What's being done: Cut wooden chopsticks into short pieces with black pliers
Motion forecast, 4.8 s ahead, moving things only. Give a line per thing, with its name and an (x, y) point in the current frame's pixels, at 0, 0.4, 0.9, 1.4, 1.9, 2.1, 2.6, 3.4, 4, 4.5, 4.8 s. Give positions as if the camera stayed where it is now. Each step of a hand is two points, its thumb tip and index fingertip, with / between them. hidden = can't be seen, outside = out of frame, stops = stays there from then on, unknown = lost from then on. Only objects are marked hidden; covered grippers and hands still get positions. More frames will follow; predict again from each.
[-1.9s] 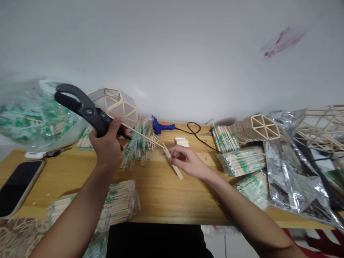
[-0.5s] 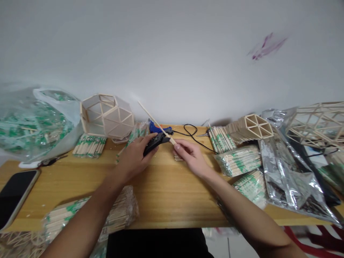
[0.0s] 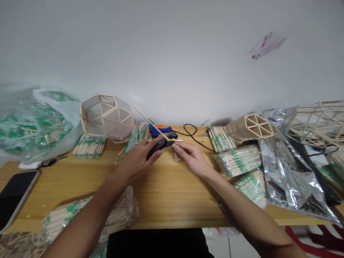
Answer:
black pliers: (160, 144) (160, 145) (160, 144) (159, 144) (149, 141) (155, 143) (163, 154) (164, 157) (161, 149) stops
round wooden chopstick: (154, 126) (154, 126) (154, 125) (155, 125) (149, 122) (154, 127) (168, 139) (174, 136) (162, 126) (159, 127) (159, 127)
flat wooden measuring stick: (173, 144) (174, 145) (174, 145) (173, 144) (159, 161) (160, 162) (174, 167) stops
left hand: (160, 150)/(162, 137) (160, 151)/(163, 136) (160, 151)/(162, 137) (158, 148)/(156, 139) (149, 142)/(145, 151) (154, 146)/(147, 155) (162, 157)/(152, 159) (165, 160)/(153, 162) (161, 153)/(153, 153) stops
right hand: (173, 147)/(175, 156) (175, 148)/(179, 159) (174, 147)/(175, 157) (173, 146)/(174, 156) (161, 166)/(160, 164) (160, 168)/(160, 165) (178, 139)/(169, 146) (177, 140)/(174, 150) (171, 150)/(176, 153) stops

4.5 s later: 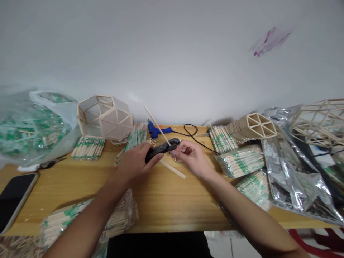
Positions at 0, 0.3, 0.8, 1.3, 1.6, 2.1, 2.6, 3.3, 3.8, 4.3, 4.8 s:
black pliers: (161, 150) (161, 150) (162, 151) (162, 152) (162, 153) (166, 160) (155, 141) (152, 138) (141, 132) (143, 133) (144, 133)
round wooden chopstick: (158, 128) (158, 128) (158, 129) (159, 130) (165, 137) (171, 142) (179, 131) (160, 162) (153, 154) stops
short chopstick piece: hidden hidden hidden hidden hidden hidden (179, 154) (171, 177) (184, 138) (178, 149) (178, 150)
left hand: (160, 153)/(153, 153) (160, 153)/(154, 153) (160, 155)/(155, 153) (160, 156)/(151, 162) (162, 156)/(152, 162) (168, 163)/(156, 167) (156, 145)/(146, 156) (158, 152)/(154, 154) (149, 143)/(145, 149) stops
right hand: (170, 152)/(176, 154) (170, 152)/(175, 155) (172, 154)/(172, 157) (173, 154)/(172, 157) (175, 153)/(171, 148) (171, 152)/(172, 154) (176, 144)/(176, 145) (164, 174)/(162, 173) (183, 140)/(183, 134) (178, 149)/(177, 151) (178, 149)/(176, 151)

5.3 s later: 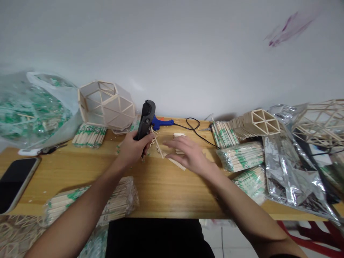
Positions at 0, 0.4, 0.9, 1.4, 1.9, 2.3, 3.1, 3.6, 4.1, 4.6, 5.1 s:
black pliers: (145, 122) (144, 122) (166, 137) (166, 137) (166, 137) (166, 137) (165, 138) (159, 134) (149, 125) (112, 117) (109, 114)
round wooden chopstick: (157, 144) (178, 147) (181, 139) (180, 139) (180, 138) (180, 139) (179, 140) (176, 140) (172, 140) (144, 131) (143, 137)
flat wooden measuring stick: (174, 161) (174, 161) (174, 161) (174, 161) (174, 161) (174, 161) (174, 161) (174, 161) (174, 161) (163, 153) (164, 152)
left hand: (155, 133)/(149, 140) (152, 131)/(153, 140) (163, 145)/(158, 140) (161, 145)/(156, 139) (160, 144)/(155, 139) (158, 145)/(153, 143) (159, 145)/(152, 145) (158, 141)/(150, 146) (158, 136)/(156, 141) (134, 121)/(131, 125) (133, 119)/(130, 124)
right hand: (167, 156)/(163, 144) (180, 143)/(177, 144) (178, 136)/(178, 144) (177, 139)/(178, 145) (176, 138)/(177, 145) (176, 138)/(177, 147) (175, 138)/(177, 146) (175, 137)/(172, 139) (182, 133)/(185, 136) (163, 157)/(166, 154) (167, 157)/(161, 153)

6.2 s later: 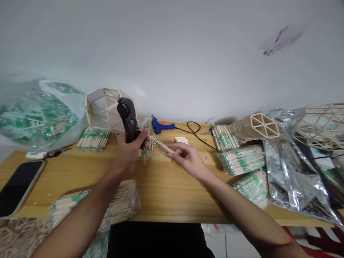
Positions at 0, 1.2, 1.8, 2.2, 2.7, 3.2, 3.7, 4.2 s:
black pliers: (130, 123) (127, 123) (120, 119) (136, 122) (154, 133) (163, 140) stops
round wooden chopstick: (160, 144) (162, 143) (159, 137) (168, 132) (171, 125) (165, 130) stops
flat wooden measuring stick: (166, 148) (171, 148) (173, 145) (178, 139) (178, 132) (179, 140) stops
left hand: (149, 130)/(146, 135) (147, 128)/(141, 136) (138, 124)/(139, 127) (143, 129)/(141, 135) (156, 138)/(153, 136) (164, 147)/(166, 133) (165, 148)/(167, 133) (168, 151)/(167, 137)
right hand: (167, 155)/(165, 147) (169, 153)/(167, 148) (171, 150)/(170, 145) (176, 144)/(176, 140) (179, 140)/(178, 137) (176, 144)/(172, 140) (177, 145)/(171, 140) (177, 146)/(171, 143)

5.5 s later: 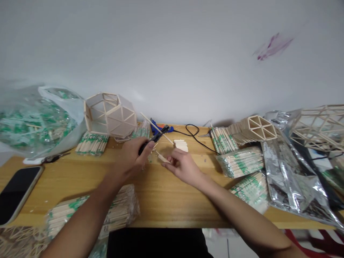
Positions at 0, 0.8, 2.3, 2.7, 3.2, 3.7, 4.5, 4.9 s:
black pliers: (153, 140) (168, 153) (164, 146) (164, 145) (164, 146) (165, 150) (166, 152) (168, 157)
round wooden chopstick: (157, 128) (174, 144) (168, 133) (167, 133) (167, 133) (167, 136) (173, 145) (177, 149)
flat wooden measuring stick: (162, 158) (171, 173) stops
left hand: (153, 142)/(147, 152) (165, 156)/(158, 155) (163, 149)/(153, 153) (162, 149)/(155, 151) (162, 150)/(155, 152) (162, 153)/(156, 155) (164, 154)/(154, 157) (169, 158)/(156, 164)
right hand: (163, 163)/(166, 163) (184, 137)/(172, 146) (173, 148)/(175, 150) (173, 148)/(176, 151) (174, 149)/(176, 153) (176, 153)/(175, 156) (180, 146)/(173, 144) (174, 150)/(174, 153)

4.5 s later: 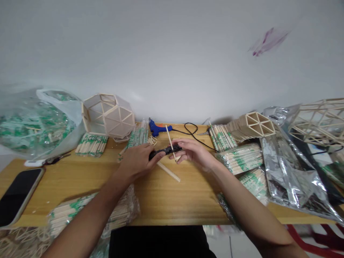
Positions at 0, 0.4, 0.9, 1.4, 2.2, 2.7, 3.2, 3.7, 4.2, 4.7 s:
black pliers: (164, 151) (167, 156) (167, 156) (156, 138) (152, 136) (137, 127) (140, 128) stops
round wooden chopstick: (171, 143) (175, 147) (175, 148) (177, 139) (160, 155) hidden hidden hidden (155, 145) (159, 146)
short chopstick piece: hidden hidden hidden (177, 154) (170, 169) (186, 135) (181, 144) (181, 144) hidden hidden
left hand: (163, 153)/(153, 156) (168, 157)/(156, 163) (168, 157)/(154, 163) (156, 140)/(148, 152) (159, 148)/(155, 150) (150, 137)/(146, 141) (151, 138)/(147, 142) stops
right hand: (178, 145)/(171, 143) (172, 149)/(172, 152) (173, 151)/(172, 152) (174, 146)/(173, 147) (166, 165)/(164, 163) (183, 138)/(183, 134) (181, 143)/(180, 145) (182, 145)/(179, 147) (165, 163)/(165, 156) (167, 155)/(166, 157)

